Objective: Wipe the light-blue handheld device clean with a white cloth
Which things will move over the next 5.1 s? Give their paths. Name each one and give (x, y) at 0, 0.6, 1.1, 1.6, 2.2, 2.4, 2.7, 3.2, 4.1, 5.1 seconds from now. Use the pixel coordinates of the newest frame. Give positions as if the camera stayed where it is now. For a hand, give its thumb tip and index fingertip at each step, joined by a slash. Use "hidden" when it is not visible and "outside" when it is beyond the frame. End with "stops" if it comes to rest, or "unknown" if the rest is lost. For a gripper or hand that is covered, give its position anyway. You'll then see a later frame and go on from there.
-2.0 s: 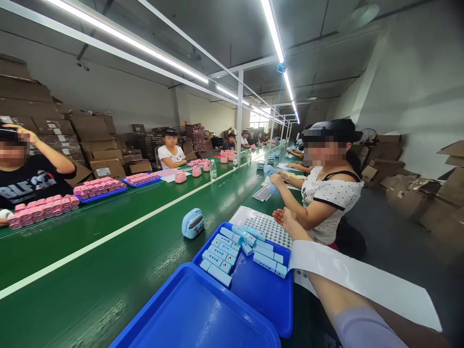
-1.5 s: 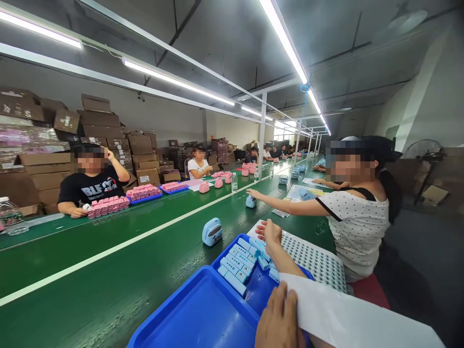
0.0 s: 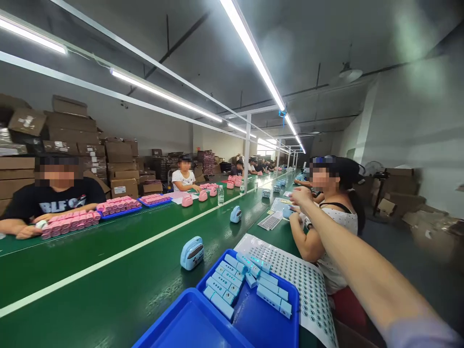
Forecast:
light-blue Mickey handheld device: (192, 253) (192, 253) (209, 243) hidden hidden hidden hidden hidden hidden hidden

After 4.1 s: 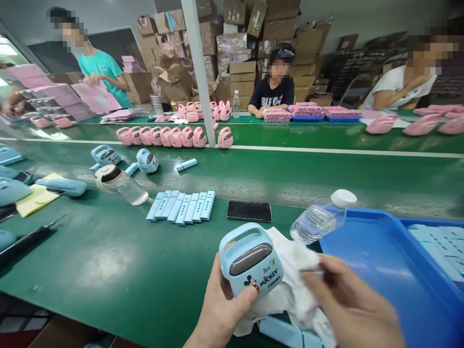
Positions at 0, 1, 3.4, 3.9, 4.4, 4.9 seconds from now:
light-blue Mickey handheld device: (251, 263) (261, 272) hidden hidden (235, 268) (234, 274)
white wiping cloth: (299, 285) (294, 286) hidden hidden (276, 274) (255, 265)
left hand: (259, 283)/(244, 247) (264, 306)/(249, 255) unknown
right hand: (308, 278)/(313, 263) (276, 284)/(285, 241) unknown

